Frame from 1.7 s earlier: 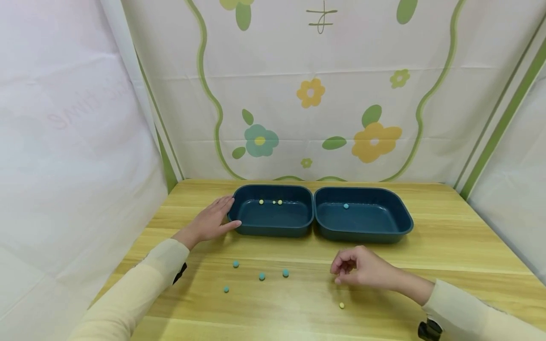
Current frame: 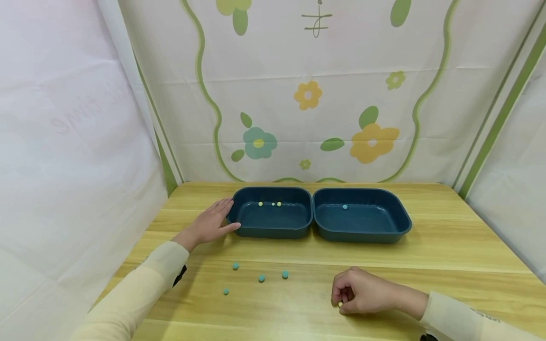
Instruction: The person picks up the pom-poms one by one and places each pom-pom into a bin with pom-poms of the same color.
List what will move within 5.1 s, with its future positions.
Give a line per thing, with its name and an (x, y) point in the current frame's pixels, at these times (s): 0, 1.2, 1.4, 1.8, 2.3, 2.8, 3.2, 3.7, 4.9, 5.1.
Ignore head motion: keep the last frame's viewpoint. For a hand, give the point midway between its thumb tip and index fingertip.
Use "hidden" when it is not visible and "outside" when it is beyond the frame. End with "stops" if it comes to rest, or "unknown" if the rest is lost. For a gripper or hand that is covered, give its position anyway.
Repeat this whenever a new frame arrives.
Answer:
small yellow pom-pom: (340, 304) (309, 239) (303, 228) (287, 212) (274, 204) (271, 204) (270, 206) (277, 217) stops
right hand: (339, 314) (307, 243) (301, 231) (285, 215) (271, 206) (269, 205) (269, 207) (270, 208) (309, 196) (317, 197)

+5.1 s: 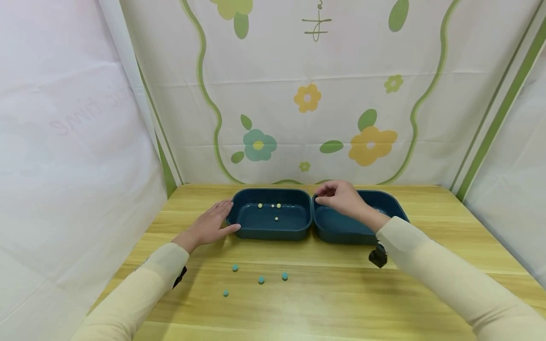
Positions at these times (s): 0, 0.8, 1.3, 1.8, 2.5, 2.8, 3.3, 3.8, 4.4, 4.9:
right hand: (317, 199) (372, 206) (397, 216) (406, 221) stops

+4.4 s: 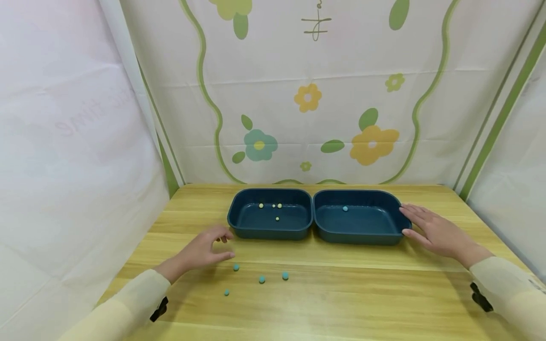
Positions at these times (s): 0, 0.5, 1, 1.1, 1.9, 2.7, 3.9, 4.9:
teal pom-pom: (236, 267) (236, 267) (236, 267) (236, 267) (236, 266) (248, 257) (312, 212) (339, 202)
left hand: (232, 249) (238, 264) (237, 271) (238, 272) (238, 273) (250, 263) (316, 216) (343, 206)

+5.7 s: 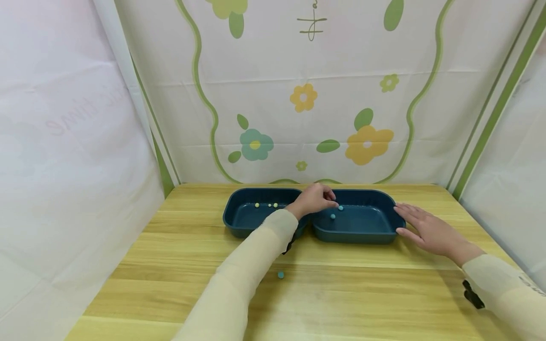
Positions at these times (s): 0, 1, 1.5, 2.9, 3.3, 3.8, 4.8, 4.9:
teal pom-pom: (221, 292) (221, 292) (221, 292) (221, 292) (221, 292) (220, 292) (239, 272) (244, 266)
left hand: (338, 205) (315, 208) (291, 220) (234, 272) (224, 289) (221, 296) (239, 276) (245, 270)

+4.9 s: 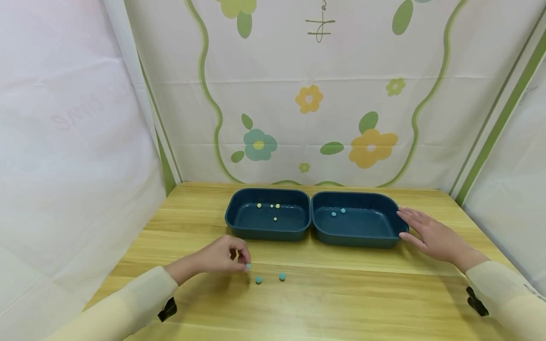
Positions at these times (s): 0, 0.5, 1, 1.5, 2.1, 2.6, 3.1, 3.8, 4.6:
teal pom-pom: (247, 267) (286, 237) (316, 219) (334, 204) (339, 206) (338, 206) (336, 231) (336, 231) hidden
left hand: (247, 270) (285, 242) (316, 222) (335, 208) (339, 208) (339, 209) (339, 209) (320, 211) (276, 239)

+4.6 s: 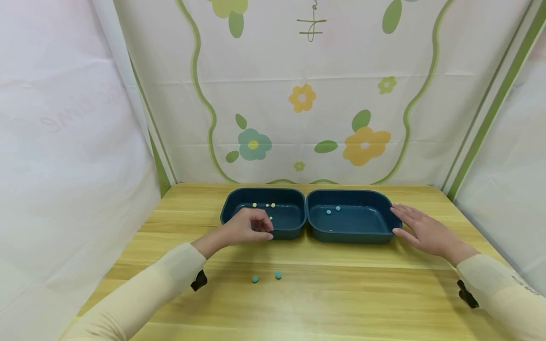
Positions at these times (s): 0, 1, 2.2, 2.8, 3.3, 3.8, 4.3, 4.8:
teal pom-pom: (254, 278) (254, 278) (254, 280) (264, 267) (288, 245) (313, 229) (332, 215) (339, 208)
left hand: (271, 237) (258, 282) (257, 287) (266, 271) (290, 250) (317, 231) (337, 218) (344, 211)

